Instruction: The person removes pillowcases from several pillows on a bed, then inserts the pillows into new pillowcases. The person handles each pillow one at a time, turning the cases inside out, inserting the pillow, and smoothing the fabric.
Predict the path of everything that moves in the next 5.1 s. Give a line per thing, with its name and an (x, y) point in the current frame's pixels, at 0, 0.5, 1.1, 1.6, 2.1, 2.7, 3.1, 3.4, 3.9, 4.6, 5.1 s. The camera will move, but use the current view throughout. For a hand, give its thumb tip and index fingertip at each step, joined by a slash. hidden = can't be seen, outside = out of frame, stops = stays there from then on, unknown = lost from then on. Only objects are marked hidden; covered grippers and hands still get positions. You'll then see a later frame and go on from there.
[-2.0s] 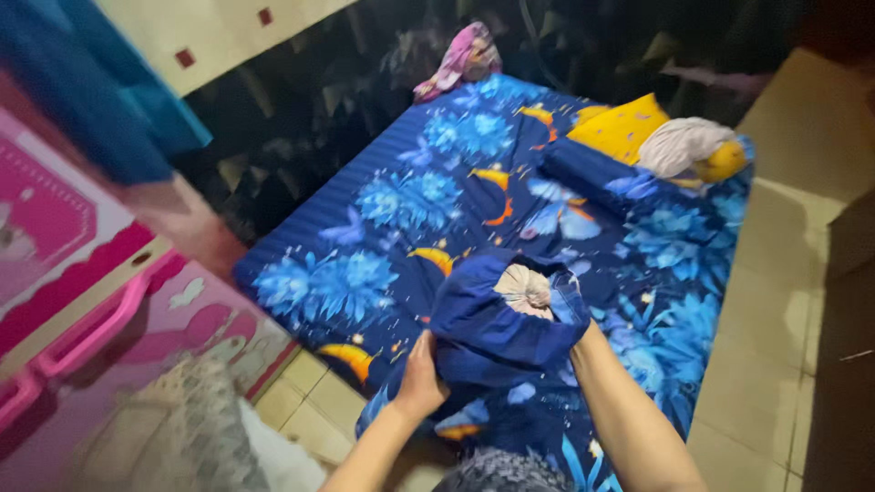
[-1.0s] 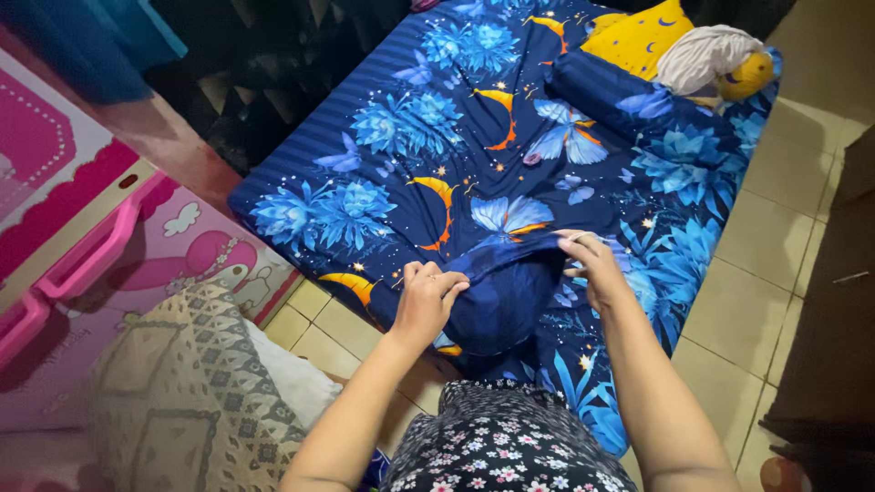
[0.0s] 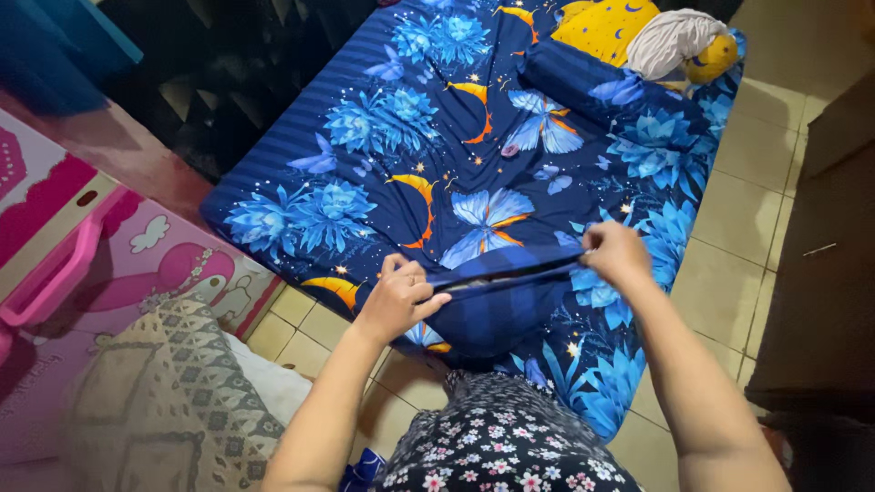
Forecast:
blue floral bolster pillowcase: (495, 309) (495, 317) (475, 316) (499, 291) (504, 281) (437, 239) (480, 232) (531, 230) (555, 216) (694, 169) (594, 188)
beige bolster pillow: (481, 284) (478, 280) (488, 254) (497, 231) (486, 161) (498, 196) (548, 110) (626, 71) (687, 71) outside outside
left hand: (448, 300)/(425, 300) (479, 303)/(451, 303) (478, 297)/(452, 301) (448, 284)/(438, 283) (522, 247)/(482, 197) (471, 318)/(480, 298) (417, 268)/(403, 259) (438, 269)/(440, 269) (466, 294)/(474, 302) (450, 261)/(467, 269) (365, 299)/(359, 294)
right hand: (585, 257)/(590, 246) (506, 282)/(495, 280) (498, 308)/(486, 286) (528, 218)/(531, 188) (488, 150)/(500, 118) (501, 139)/(496, 102) (579, 55)/outside outside outside outside outside

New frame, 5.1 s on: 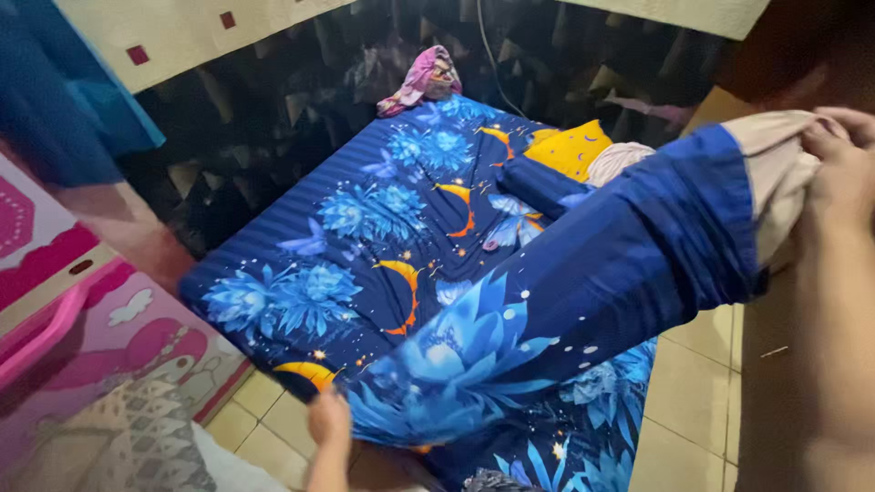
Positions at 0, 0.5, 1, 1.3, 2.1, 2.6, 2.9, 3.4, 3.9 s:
blue floral bolster pillowcase: (561, 294) (462, 350) (443, 432) (467, 427) (486, 346) (503, 358) (458, 351) (455, 363) (470, 420)
beige bolster pillow: (772, 171) (618, 334) (503, 382) (436, 411) (448, 334) hidden hidden hidden hidden
left hand: (338, 388)/(333, 382) (273, 326)/(281, 321) (481, 378)/(474, 376) (433, 389)/(421, 367) (372, 346)/(384, 337) (369, 310)/(382, 305) (371, 310)/(383, 306) (385, 323)/(399, 319) (408, 379)/(415, 344)
right hand: (804, 129)/(811, 112) (609, 279)/(611, 271) (462, 402)/(472, 376) (499, 375)/(494, 362) (581, 305)/(563, 286) (591, 304)/(580, 297) (552, 320)/(539, 301) (518, 340)/(509, 318) (486, 360)/(484, 350)

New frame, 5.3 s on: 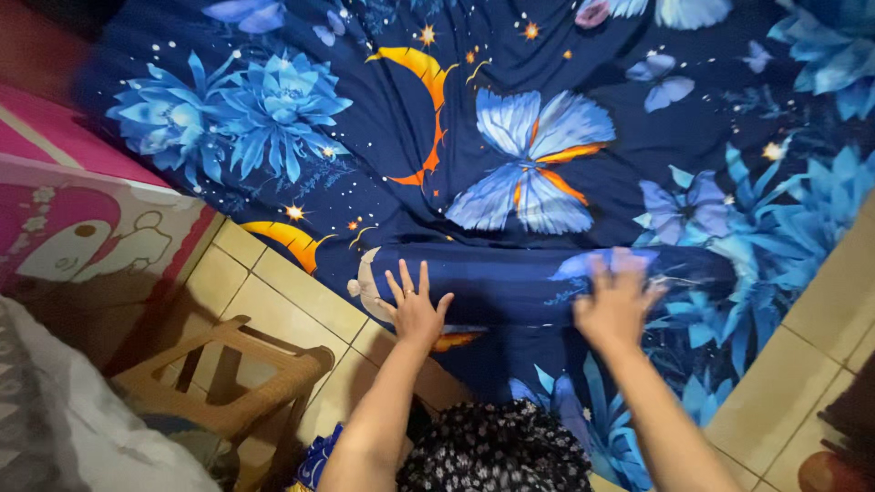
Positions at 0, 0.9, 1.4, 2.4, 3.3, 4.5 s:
blue floral bolster pillowcase: (547, 287) (539, 277) (539, 283) (529, 378) outside outside
beige bolster pillow: (370, 284) (380, 265) (381, 259) (258, 370) outside hidden
left hand: (451, 296)/(423, 261) (388, 260)/(367, 264) (389, 254)/(369, 256) (258, 333)/(251, 331) outside unknown
right hand: (579, 299)/(599, 261) (591, 281)/(594, 275) (677, 262)/(716, 263) (842, 359)/(828, 362) (771, 397)/(760, 391) outside

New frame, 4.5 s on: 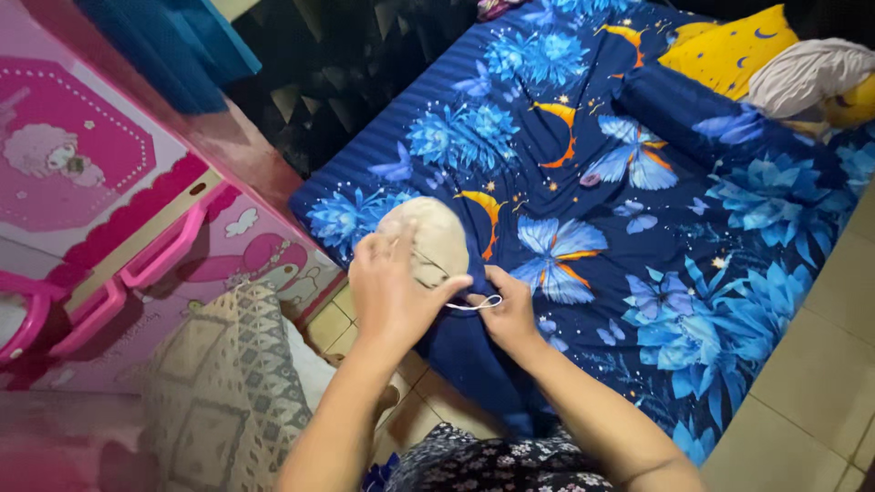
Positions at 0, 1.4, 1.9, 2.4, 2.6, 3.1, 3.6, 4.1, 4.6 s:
blue floral bolster pillowcase: (476, 353) (453, 270) (608, 284) (545, 327) (567, 334) (522, 307) (523, 346) (536, 305) (591, 246)
beige bolster pillow: (427, 243) (235, 160) (397, 336) hidden hidden hidden hidden hidden hidden
left hand: (462, 279)/(408, 230) (200, 126)/(191, 138) (375, 282)/(374, 294) (507, 249)/(516, 249) (499, 255)/(516, 245) (459, 256)/(476, 253) (458, 238)/(475, 231) (519, 221)/(540, 219) (451, 326)/(450, 329)
right hand: (468, 296)/(472, 278) (649, 275)/(659, 293) (703, 189)/(704, 216) (559, 285)/(578, 302) (618, 296)/(635, 321) (583, 318)/(608, 338) (558, 268)/(578, 288) (522, 286)/(537, 269) (713, 159)/(684, 142)

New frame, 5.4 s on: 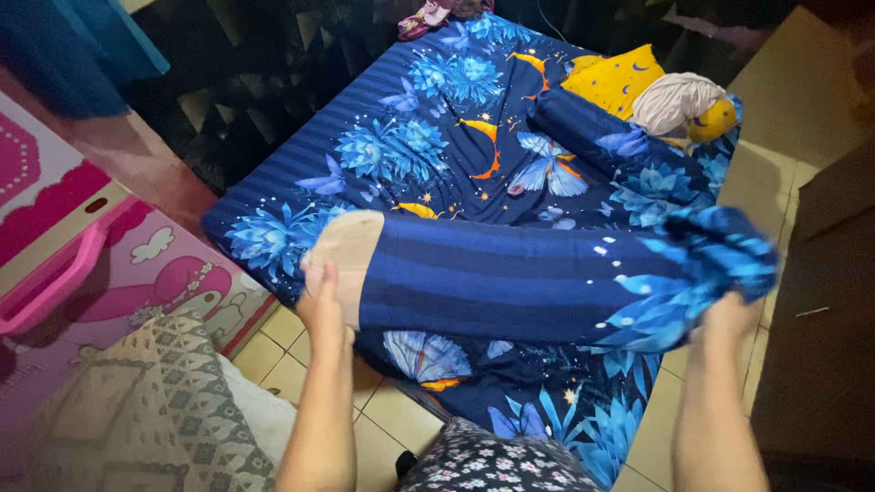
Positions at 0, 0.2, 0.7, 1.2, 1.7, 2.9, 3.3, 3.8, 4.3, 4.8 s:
blue floral bolster pillowcase: (547, 283) (522, 295) (482, 300) (418, 324) (473, 334) (450, 379) (382, 399) (469, 317) (468, 300) (390, 288)
beige bolster pillow: (349, 260) (356, 243) (373, 249) (274, 281) (236, 359) (428, 295) (359, 296) (339, 252) (360, 208) (95, 233)
left hand: (330, 264)/(317, 251) (345, 242)/(341, 242) (354, 226)/(368, 211) (220, 259)/(250, 230) (184, 346)/(189, 337) (419, 320)/(429, 272) (349, 297)/(317, 256) (367, 268)/(327, 253) (391, 211)/(388, 203) (90, 238)/(111, 204)
right hand: (739, 277)/(745, 265) (656, 303)/(652, 309) (535, 351)/(536, 357) (512, 333)/(523, 347) (622, 263)/(631, 281) (476, 342)/(481, 265) (384, 329)/(386, 299) (405, 320)/(401, 309) (531, 346)/(554, 342) (553, 273)/(555, 281)

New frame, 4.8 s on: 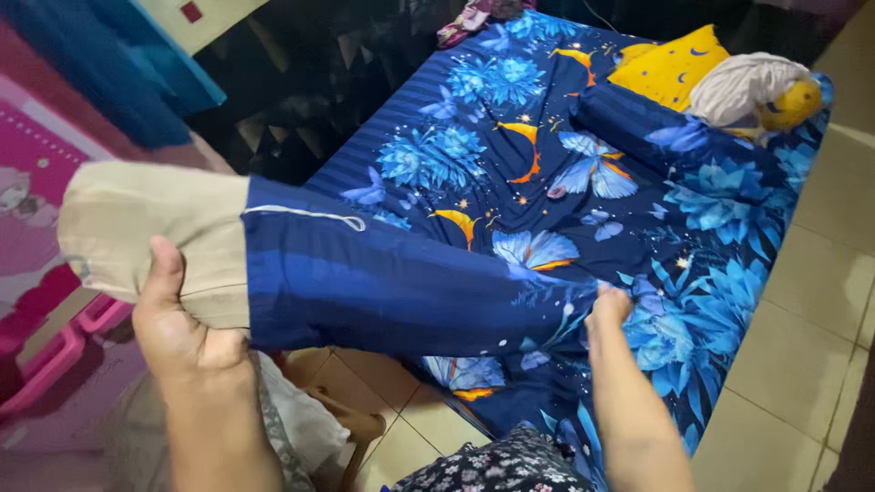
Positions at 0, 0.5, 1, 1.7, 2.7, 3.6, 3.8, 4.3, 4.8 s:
blue floral bolster pillowcase: (424, 290) (549, 293) (600, 287) (540, 321) (503, 329) (479, 284) (479, 303) (508, 291) (499, 265)
beige bolster pillow: (164, 239) (306, 352) (369, 347) hidden hidden hidden hidden hidden hidden
left hand: (159, 244)/(177, 214) (283, 343)/(280, 345) (350, 331)/(348, 328) (502, 264)/(505, 267) (468, 326)/(471, 349) (363, 265)/(376, 284) (398, 260)/(407, 287) (407, 265)/(417, 260) (480, 227)/(483, 254)
right hand: (598, 277)/(600, 285) (769, 156)/(779, 170) unknown

